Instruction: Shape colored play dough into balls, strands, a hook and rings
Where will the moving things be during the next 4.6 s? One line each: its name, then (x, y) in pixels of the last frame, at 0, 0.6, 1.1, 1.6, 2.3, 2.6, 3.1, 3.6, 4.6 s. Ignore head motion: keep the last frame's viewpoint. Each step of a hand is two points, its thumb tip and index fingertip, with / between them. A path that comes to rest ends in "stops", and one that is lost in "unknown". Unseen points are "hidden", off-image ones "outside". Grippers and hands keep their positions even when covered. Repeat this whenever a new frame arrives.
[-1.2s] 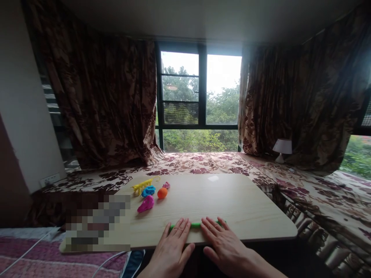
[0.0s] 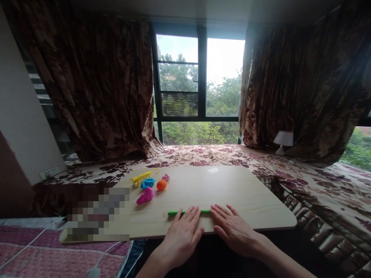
green play dough strand: (202, 212) (203, 212) (203, 203) (192, 213) (189, 215) (191, 212) (203, 214) (201, 206) (176, 211)
left hand: (204, 229)/(205, 210) (204, 235)/(205, 213) (204, 212)/(202, 199) (181, 221)/(184, 208) (173, 218)/(175, 215) (171, 215)/(174, 214) (194, 214)/(198, 211) (197, 206)/(199, 208) (182, 186)/(189, 196)
right hand: (217, 228)/(210, 210) (218, 237)/(212, 213) (210, 210)/(209, 196) (206, 224)/(202, 204) (204, 222)/(201, 204) (205, 223)/(202, 205) (225, 210)/(219, 202) (206, 209)/(204, 206) (214, 186)/(208, 193)

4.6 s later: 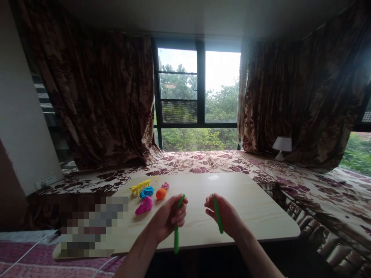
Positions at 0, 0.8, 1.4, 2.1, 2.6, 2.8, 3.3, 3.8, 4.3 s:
green play dough strand: (177, 222) (173, 208) (182, 205) (188, 219) (190, 218) (186, 211) (189, 211) (188, 206) (187, 211)
green play dough strand: (218, 214) (202, 208) (208, 212) (209, 209) stops
left hand: (183, 195)/(189, 205) (203, 213)/(204, 212) (183, 207)/(185, 205) (188, 217)/(196, 220) (191, 218)/(195, 219) (186, 213)/(187, 210) (185, 214)/(185, 209) (189, 217)/(191, 207) (189, 218)/(190, 212)
right hand: (215, 195)/(209, 201) (209, 198)/(207, 199) (216, 199)/(213, 195) (202, 201)/(199, 200) (200, 199)/(197, 196) (199, 206)/(197, 204) (198, 212)/(196, 209) (199, 213)/(197, 207) (195, 219)/(193, 210)

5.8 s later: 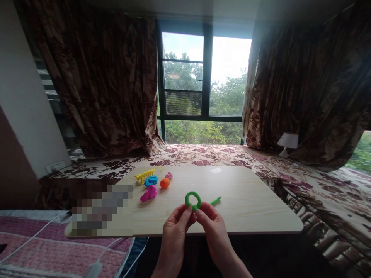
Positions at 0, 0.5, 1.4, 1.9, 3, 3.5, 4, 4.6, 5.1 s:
green play dough strand: (193, 201) (193, 201) (194, 205) (195, 206) (198, 207) (198, 216) (197, 219) (198, 225) (194, 224)
left hand: (192, 209)/(191, 205) (195, 210)/(197, 205) (193, 211)/(200, 209) (198, 211)/(199, 208) (197, 214)/(201, 211) (197, 213)/(195, 210) (192, 214)/(194, 212) (195, 216)/(197, 215) (191, 214)/(193, 212)
right hand: (200, 210)/(198, 205) (200, 210)/(197, 204) (201, 214)/(196, 211) (202, 210)/(198, 206) (201, 217)/(197, 211) (205, 213)/(202, 207) (202, 219)/(200, 210) (203, 220)/(198, 219) (203, 219)/(201, 215)

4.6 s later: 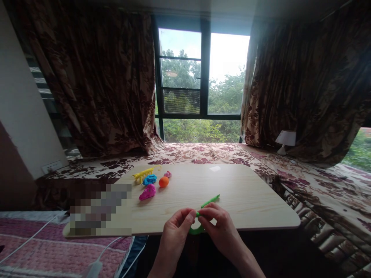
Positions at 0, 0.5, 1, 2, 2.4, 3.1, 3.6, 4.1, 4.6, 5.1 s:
green play dough strand: (197, 222) (192, 222) (194, 227) (196, 222) (194, 223) (198, 226) (201, 224) (201, 226) (204, 226) (201, 227)
left hand: (194, 214)/(195, 213) (190, 212)/(192, 210) (191, 212)/(194, 215) (194, 216)/(197, 212) (193, 220)/(197, 213) (196, 219)/(200, 218) (196, 217)/(201, 210) (197, 213)/(203, 220) (200, 215)/(203, 218) (196, 212)/(197, 219)
right hand: (202, 218)/(197, 217) (201, 216)/(199, 212) (201, 215)/(197, 212) (198, 215)/(197, 209) (196, 215)/(196, 207) (203, 216)/(201, 212) (204, 214)/(202, 210) (206, 215)/(202, 211) (205, 219)/(202, 210) (205, 210)/(202, 211)

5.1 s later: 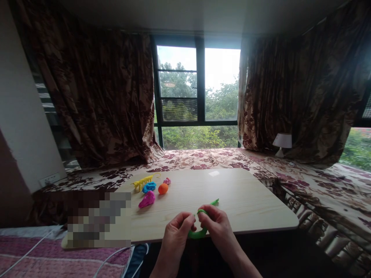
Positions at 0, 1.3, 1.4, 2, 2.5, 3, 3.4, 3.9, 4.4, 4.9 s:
green play dough strand: (199, 229) (188, 208) (184, 210) (185, 213) (204, 211) (217, 203) (208, 200) (193, 199) stops
green play dough strand: (214, 203) (214, 203) (214, 203) (214, 203) (231, 206) (227, 213) (227, 209) (225, 213) (227, 216) (227, 216)
small curved green dough piece: hidden hidden (205, 209) (203, 197) stops
left hand: (194, 214)/(195, 221) (193, 211)/(191, 207) (188, 211)/(186, 206) (188, 205)/(186, 202) (225, 209)/(228, 214) (218, 211)/(221, 208) (205, 202)/(206, 202) (188, 201)/(190, 198) (219, 216)/(223, 219) (219, 216)/(221, 218)
right hand: (203, 211)/(200, 213) (202, 213)/(201, 217) (208, 206)/(207, 210) (197, 201)/(193, 195) (238, 207)/(235, 206) (231, 218)/(222, 207) (225, 218)/(222, 205) (226, 227)/(220, 210) (237, 236)/(228, 216) (234, 238)/(228, 213)

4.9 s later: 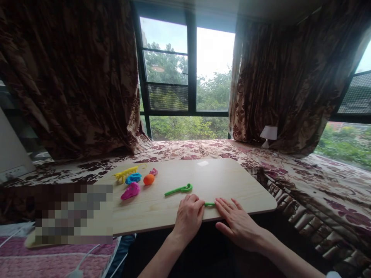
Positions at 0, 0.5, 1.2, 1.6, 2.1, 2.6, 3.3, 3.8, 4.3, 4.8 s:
green play dough strand: (212, 204) (211, 204) (209, 205) (215, 209) (214, 208) (214, 206) (213, 198) (188, 206) (185, 208) (185, 204)
left hand: (204, 204)/(206, 206) (203, 202)/(205, 204) (185, 197)/(189, 194) (184, 197)/(187, 193) (185, 197)/(189, 195) (186, 198)/(190, 196) (202, 199)/(206, 199) (174, 207)/(178, 207) (174, 215)/(180, 205) (185, 223)/(184, 202)
right hand: (218, 224)/(214, 201) (217, 222)/(213, 199) (205, 219)/(201, 201) (205, 234)/(201, 208) (206, 234)/(200, 207) (203, 227)/(200, 202) (223, 195)/(218, 191) (204, 197)/(197, 195) (192, 229)/(190, 206) (191, 222)/(190, 199)

